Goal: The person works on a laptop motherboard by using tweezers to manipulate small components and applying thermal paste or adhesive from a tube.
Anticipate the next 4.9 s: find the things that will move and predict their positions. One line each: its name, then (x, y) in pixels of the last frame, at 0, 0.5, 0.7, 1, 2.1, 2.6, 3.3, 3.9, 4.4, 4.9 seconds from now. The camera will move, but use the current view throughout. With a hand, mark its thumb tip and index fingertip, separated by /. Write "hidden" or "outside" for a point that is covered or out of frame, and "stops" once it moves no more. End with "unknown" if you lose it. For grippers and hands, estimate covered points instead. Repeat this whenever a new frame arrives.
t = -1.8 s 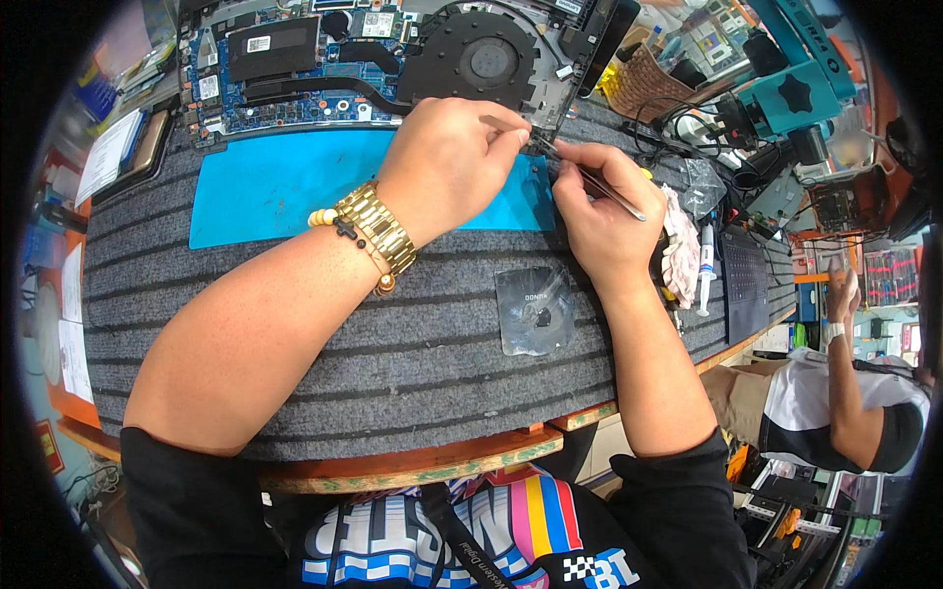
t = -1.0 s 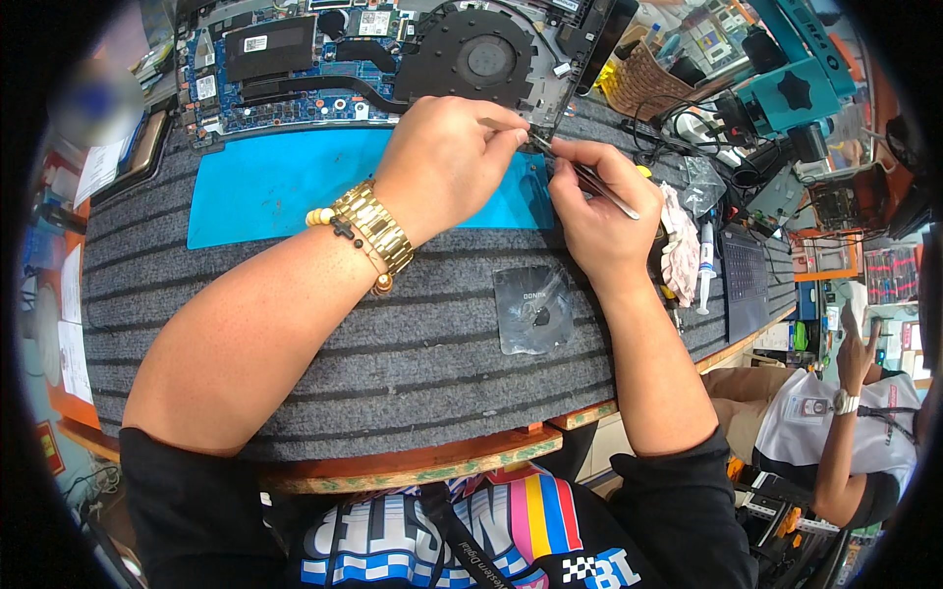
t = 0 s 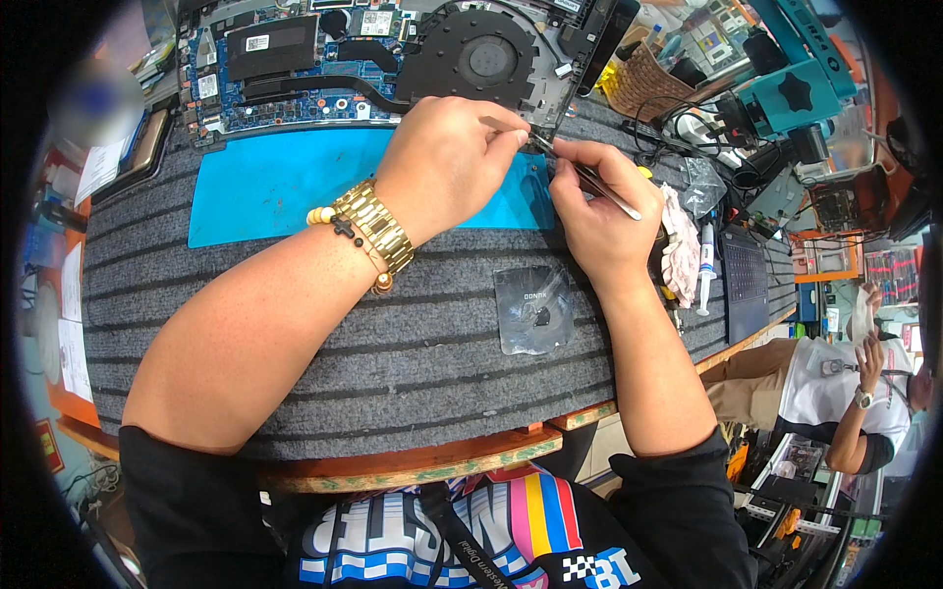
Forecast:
metal tweezers: (592, 181) (591, 181) (591, 181) (593, 181) (598, 188) (610, 190) (692, 276) (752, 361) (754, 410) (738, 435)
thin flat metal blade: (500, 125) (498, 126) (498, 126) (498, 125) (494, 121) (489, 115) (548, 129) (749, 368) (779, 464) (776, 519)
pink and white patterned cloth: (679, 247) (679, 247) (679, 247) (679, 247) (679, 247) (679, 247) (689, 235) (710, 334) (709, 409) (665, 464)
left hand: (521, 137)/(521, 126) (521, 136)/(521, 127) (522, 136)/(521, 127) (521, 136)/(521, 127) (516, 137)/(509, 132) (514, 135)/(505, 136) (517, 130)/(520, 119) (714, 312)/(702, 296) (748, 403)/(747, 387) (710, 468)/(730, 466)

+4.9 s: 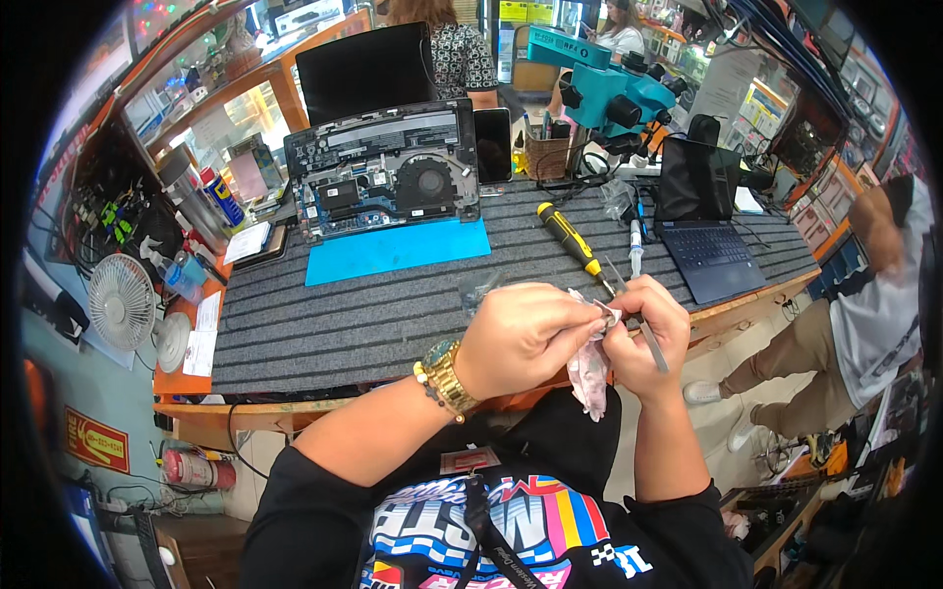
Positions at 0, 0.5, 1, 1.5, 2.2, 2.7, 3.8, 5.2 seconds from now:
metal tweezers: (639, 317) (649, 288) (669, 301) (695, 305) (644, 301) (646, 300) (639, 310) (710, 298)
thin flat metal blade: (570, 283) (582, 316) (537, 282) (548, 281) (532, 224) (524, 240) stops
pink and white patterned cloth: (591, 364) (586, 301) (596, 305) (580, 319) (580, 313) (584, 313) (597, 304) (629, 267)
left hand: (588, 327)/(596, 315) (553, 339)/(564, 326) (545, 297)/(546, 296) (563, 305)/(565, 320) (546, 239)/(527, 253) (568, 291)/(551, 283) (593, 280)/(598, 282) (612, 244)/(605, 243)
right hand: (612, 316)/(616, 308) (626, 297)/(625, 276) (638, 282)/(629, 265) (686, 279)/(674, 266) (641, 295)/(641, 285) (634, 295)/(635, 286) (620, 299)/(629, 292) (707, 293)/(704, 286)

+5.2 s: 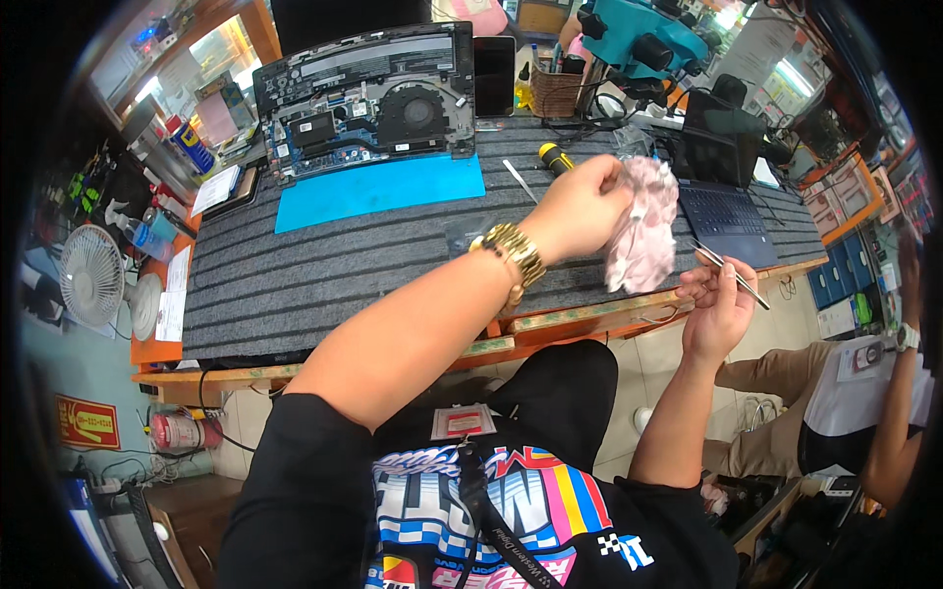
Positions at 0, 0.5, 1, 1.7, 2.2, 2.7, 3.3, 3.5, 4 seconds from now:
metal tweezers: (729, 272) (690, 271) (624, 229) (624, 234) (611, 234) (596, 239) (602, 236) stops
thin flat metal blade: (520, 181) (520, 181) (532, 190) (492, 133) (428, 155) (370, 179) (381, 222) stops
pink and white patterned cloth: (642, 224) (609, 213) stops
left hand: (627, 196)/(618, 193) (522, 161)/(521, 157) (520, 180)/(518, 180) (494, 166)/(493, 162) (404, 192)/(396, 186) (390, 189)/(387, 204) (187, 199)/(171, 203) (183, 223)/(162, 230) (183, 224)/(174, 220)
right hand: (727, 267)/(724, 258) (684, 260)/(678, 255) (616, 225)/(610, 218) (617, 232)/(609, 223) (606, 228)/(599, 218) (585, 231)/(583, 224) (611, 228)/(599, 225) stops

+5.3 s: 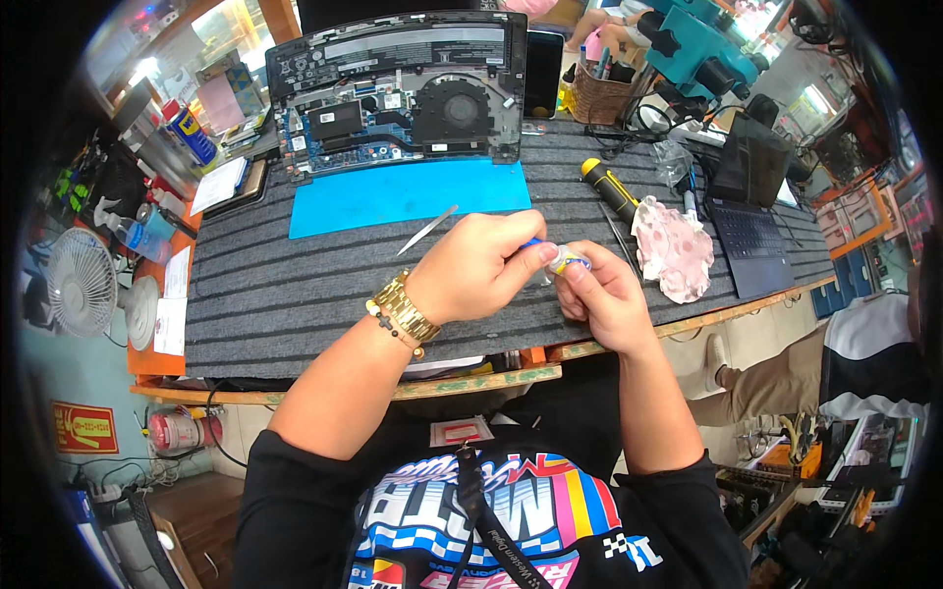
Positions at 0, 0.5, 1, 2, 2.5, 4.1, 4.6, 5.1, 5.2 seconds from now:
small glue tube with white nozzle: (567, 262) (566, 262) (568, 253) (571, 248) (584, 253) (571, 254) stops
blue glue cap: (533, 244) (533, 248) (527, 241) (523, 232) (507, 216) stops
left hand: (554, 256)/(541, 253) (533, 245)/(514, 246) (539, 238)/(517, 247) (536, 227)/(519, 243) (509, 200)/(487, 226) stops
right hand: (572, 266)/(554, 266) (571, 260)/(554, 273) (576, 253)/(561, 260) (582, 248)/(566, 250) (584, 251)/(591, 257) (567, 256)/(582, 250) stops

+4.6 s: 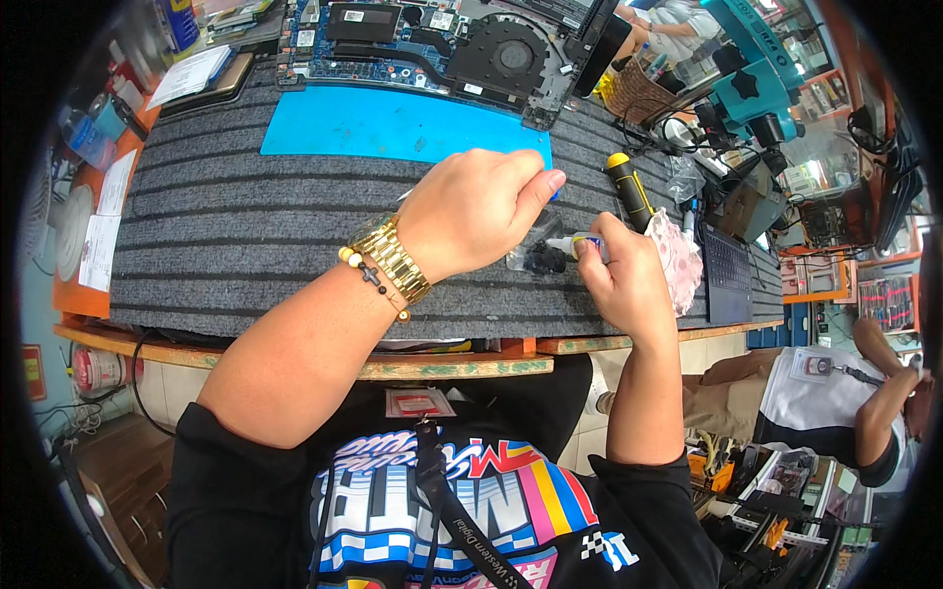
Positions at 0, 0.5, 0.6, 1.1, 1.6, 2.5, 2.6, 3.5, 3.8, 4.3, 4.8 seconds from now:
pink and white patterned cloth: (676, 261) (676, 261) (676, 261) (676, 261) (676, 261) (677, 258) (687, 256) (711, 257) (711, 255) (690, 260) (690, 260)
small glue tube with white nozzle: (586, 244) (587, 245) (587, 244) (610, 246) (687, 279) (676, 281) (676, 281) (684, 286) (684, 283) (695, 295) (677, 279)
blue glue cap: (556, 194) (554, 195) (553, 194) (501, 166) (444, 166) (439, 197) (439, 197) (439, 197) (439, 197) (439, 197) hidden
left hand: (560, 179)/(517, 194) (557, 180)/(518, 194) (557, 181)/(516, 195) (529, 165)/(492, 174) (453, 175)/(424, 155) (642, 240)/(625, 229) (661, 236)/(649, 224) (700, 247)/(692, 256) (706, 252)/(692, 256) (672, 213)/(659, 199) (425, 207)/(447, 198)
right hand: (582, 247)/(596, 242) (583, 248)/(597, 242) (581, 248)/(596, 243) (610, 246)/(602, 253) (693, 295)/(691, 260) (682, 291)/(679, 275) (680, 287)/(676, 273) (686, 291)/(685, 274) (685, 291)/(680, 274) (698, 304)/(695, 287) (674, 295)/(678, 270)

